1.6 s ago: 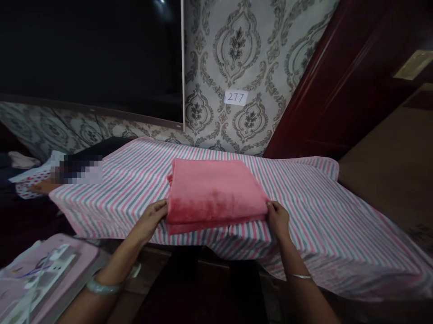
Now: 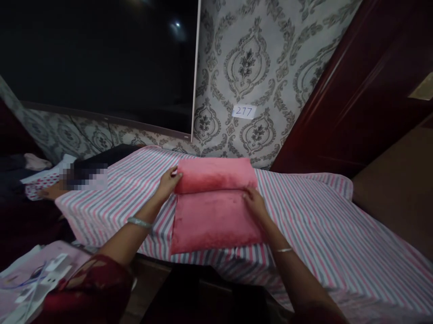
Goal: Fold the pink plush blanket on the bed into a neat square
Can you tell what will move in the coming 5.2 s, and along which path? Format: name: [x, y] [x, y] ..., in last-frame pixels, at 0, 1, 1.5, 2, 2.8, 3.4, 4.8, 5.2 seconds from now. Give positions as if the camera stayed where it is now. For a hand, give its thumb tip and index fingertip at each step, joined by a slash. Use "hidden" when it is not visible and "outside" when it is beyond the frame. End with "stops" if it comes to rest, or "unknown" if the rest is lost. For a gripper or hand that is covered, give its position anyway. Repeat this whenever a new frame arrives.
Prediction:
left hand: [185, 171]/[183, 168] [183, 202]/[183, 203] [189, 195]/[188, 195] [190, 190]/[190, 187] [189, 192]/[189, 189] [186, 239]/[186, 236] [184, 234]/[172, 241] [186, 201]/[183, 201]
right hand: [244, 191]/[244, 186] [255, 205]/[255, 199] [253, 191]/[250, 193] [247, 185]/[248, 185] [253, 189]/[251, 190] [273, 232]/[273, 231] [276, 226]/[274, 231] [262, 213]/[261, 207]

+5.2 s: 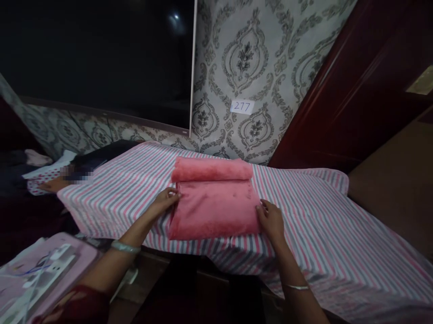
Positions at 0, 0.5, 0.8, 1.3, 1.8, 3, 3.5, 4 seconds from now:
left hand: [184, 194]/[180, 195] [182, 183]/[181, 183] [180, 179]/[180, 180] [201, 197]/[201, 187] [201, 190]/[203, 187] [202, 162]/[197, 157] [203, 164]/[201, 158] unknown
right hand: [257, 206]/[257, 201] [238, 206]/[235, 203] [238, 206]/[235, 202] [236, 197]/[237, 189] stops

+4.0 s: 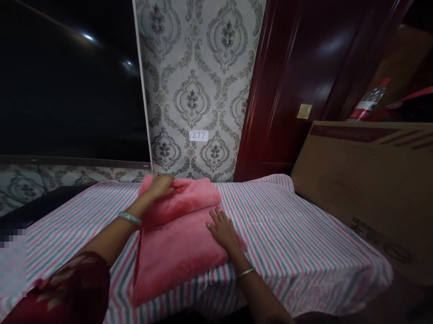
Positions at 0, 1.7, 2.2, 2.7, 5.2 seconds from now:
pink plush blanket: [183, 234] [190, 238] [192, 237] [190, 240] [180, 227]
right hand: [209, 224]/[210, 212] [238, 226]/[243, 236] [222, 208]/[222, 206] [216, 200]/[212, 193] [243, 203]/[235, 194]

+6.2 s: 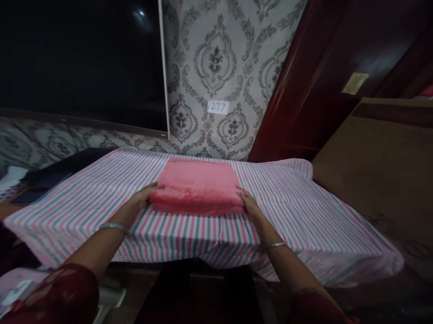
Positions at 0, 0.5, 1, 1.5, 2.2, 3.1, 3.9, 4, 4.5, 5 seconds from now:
right hand: [237, 193]/[235, 187] [235, 189]/[235, 181] [231, 201]/[231, 196] [231, 204]/[234, 196] [208, 175]/[211, 166] [207, 169]/[210, 167] [204, 168]/[206, 167] [207, 167]/[208, 167] [212, 167]/[214, 167] [204, 191]/[204, 179]

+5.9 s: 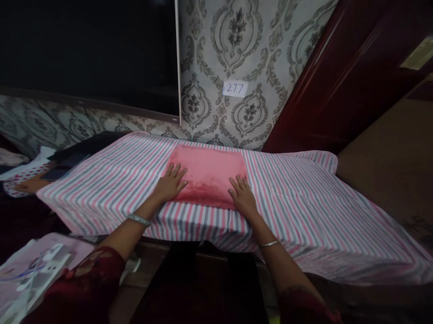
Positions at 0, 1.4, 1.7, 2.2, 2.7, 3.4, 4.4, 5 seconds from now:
left hand: [186, 182]/[185, 169] [171, 172]/[166, 168] [206, 185]/[203, 169] [207, 193]/[205, 179] [204, 181]/[205, 170] [189, 171]/[188, 161] [200, 183]/[198, 170] [203, 168]/[206, 161]
right hand: [231, 190]/[231, 180] [245, 188]/[248, 179] [220, 176]/[215, 166] [220, 178]/[219, 168] [205, 179]/[202, 170] [199, 187]/[195, 176] unknown

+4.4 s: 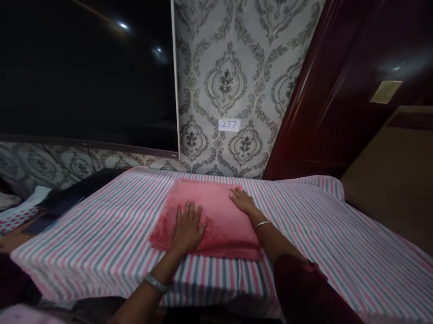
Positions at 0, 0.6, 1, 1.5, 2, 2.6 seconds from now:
pink plush blanket: [208, 217] [208, 217] [208, 217] [208, 215] [207, 217] [206, 233]
left hand: [203, 223]/[201, 207] [206, 206]/[209, 196] [202, 201]/[199, 190] [175, 208]/[169, 196] [177, 209]/[172, 205] [170, 231]/[163, 208]

